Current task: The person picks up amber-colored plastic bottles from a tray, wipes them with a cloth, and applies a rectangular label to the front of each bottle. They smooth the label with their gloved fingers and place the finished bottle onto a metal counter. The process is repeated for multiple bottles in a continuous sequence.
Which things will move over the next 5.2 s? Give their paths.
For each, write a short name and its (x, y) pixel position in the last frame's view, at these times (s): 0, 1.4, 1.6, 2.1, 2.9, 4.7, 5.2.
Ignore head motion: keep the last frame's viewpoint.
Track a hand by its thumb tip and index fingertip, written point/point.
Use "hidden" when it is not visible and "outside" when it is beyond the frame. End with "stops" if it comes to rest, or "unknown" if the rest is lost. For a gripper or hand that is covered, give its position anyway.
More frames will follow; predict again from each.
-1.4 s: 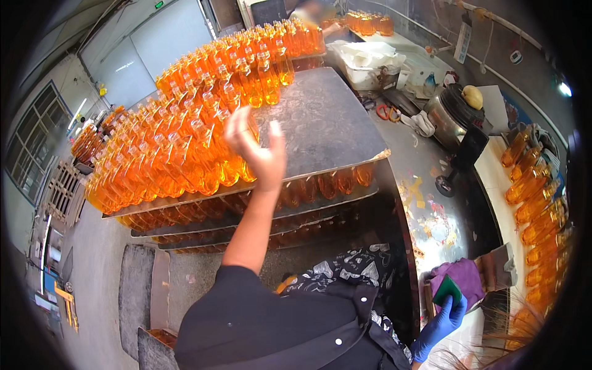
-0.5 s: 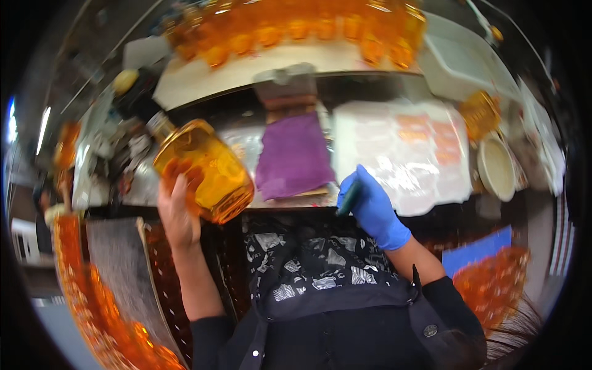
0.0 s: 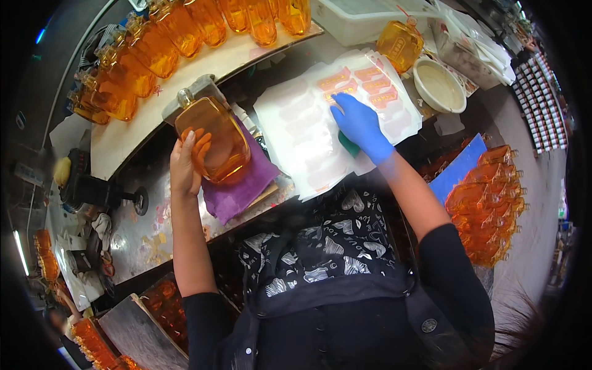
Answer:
green squeegee card: (348, 142) (269, 167) (276, 170) (272, 176) hidden hidden hidden
amber flat bottle: (213, 140) (228, 137) (229, 138) (230, 138) (265, 126) hidden hidden
gold-lettered label: (341, 93) (205, 141) (214, 142) (215, 140) (245, 121) hidden hidden
left hand: (190, 133)/(194, 127) (198, 120)/(195, 117) (200, 120)/(196, 115) (198, 122)/(195, 116) (227, 109)/(220, 106) (196, 204)/(198, 210) (194, 205)/(196, 210)
right hand: (333, 107)/(336, 95) (237, 153)/(223, 151) (241, 149)/(234, 147) (232, 145)/(246, 135) (265, 128)/(266, 122) unknown

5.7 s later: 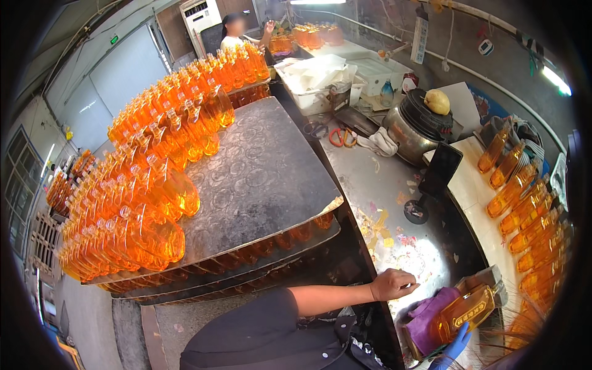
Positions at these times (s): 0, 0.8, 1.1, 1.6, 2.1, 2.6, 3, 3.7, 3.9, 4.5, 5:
right hand: (467, 325)/(464, 322) (467, 326)/(464, 324) (468, 325)/(464, 322) (467, 325)/(465, 322) (467, 326)/(465, 323) (467, 326)/(466, 324) (464, 332)/(464, 329) (459, 321)/(458, 324) (456, 321)/(453, 328) (458, 321)/(457, 325) (457, 321)/(459, 323)

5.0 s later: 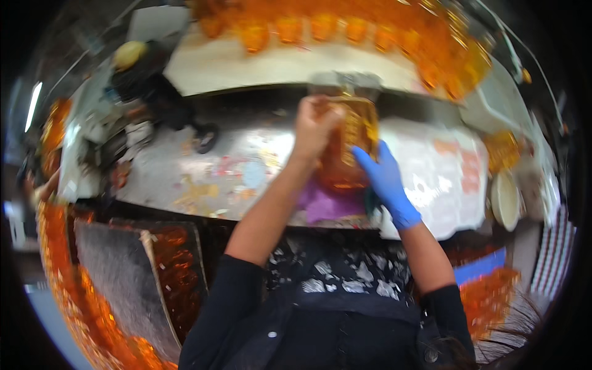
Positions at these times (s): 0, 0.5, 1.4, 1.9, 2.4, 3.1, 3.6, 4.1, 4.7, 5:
amber flat bottle: (348, 142) (360, 133) (360, 131) (361, 132) stops
gold-lettered label: (350, 138) (364, 127) (365, 125) stops
left hand: (344, 112)/(330, 100) (355, 106)/(342, 95) stops
right hand: (358, 152)/(366, 145) (371, 138)/(369, 134) (374, 134)/(370, 129) stops

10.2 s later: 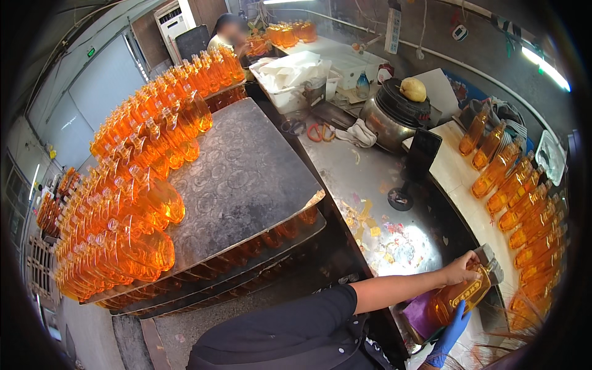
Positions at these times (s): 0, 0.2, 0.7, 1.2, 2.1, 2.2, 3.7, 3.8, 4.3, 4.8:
green squeegee card: hidden hidden (430, 336) (430, 336) (429, 336) (429, 335) (452, 300) (445, 315) (473, 277) (438, 335)
left hand: (479, 277)/(478, 263) (481, 281)/(481, 267) (476, 267)/(474, 260) (474, 278)/(474, 262) (477, 272)/(470, 258) (478, 273)/(472, 258) (460, 263)/(460, 263) (460, 258)/(461, 262) (459, 253)/(460, 263) (469, 277)/(460, 280)
right hand: (464, 303)/(463, 300) (465, 306)/(465, 303) (460, 302)/(458, 304) (456, 302)/(458, 303) (458, 301)/(458, 303) (457, 300)/(458, 303) (454, 313)/(456, 304) (447, 322)/(451, 313) (476, 280)/(481, 273) (437, 341)/(444, 332)

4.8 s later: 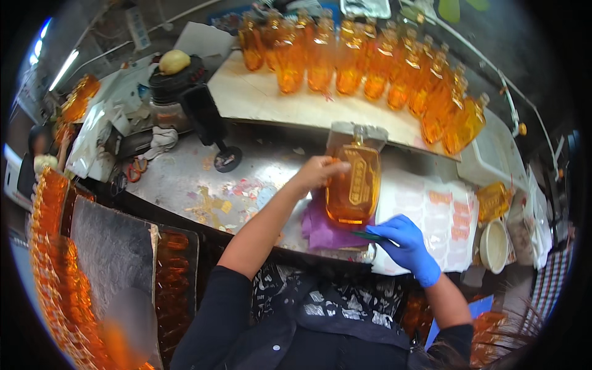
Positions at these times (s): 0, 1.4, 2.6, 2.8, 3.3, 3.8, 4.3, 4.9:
green squeegee card: (370, 236) (347, 233) (367, 253) (406, 268) (418, 227) (396, 280) (422, 244) (376, 234)
amber flat bottle: (353, 183) hidden (263, 62) stops
amber flat bottle: hidden outside (189, 233) (326, 188) (348, 178) (347, 178) (351, 178) (350, 182)
gold-lettered label: (440, 197) (440, 197) (440, 197) (440, 197) (438, 196) (397, 260) (409, 206) (357, 183)
left hand: (348, 164)/(345, 171) (166, 203)/(137, 187) (145, 240)/(143, 215) (297, 168)/(300, 156) (334, 157)/(334, 153) (328, 150)/(333, 152) (343, 165)/(343, 157) (353, 156)/(337, 143)
right hand: (377, 239)/(372, 230) (356, 236)/(352, 229) (387, 231)/(363, 240) (410, 237)/(400, 257) (428, 200)/(435, 194) (390, 279)/(400, 258) (420, 210)/(411, 206) (361, 207)/(354, 197)

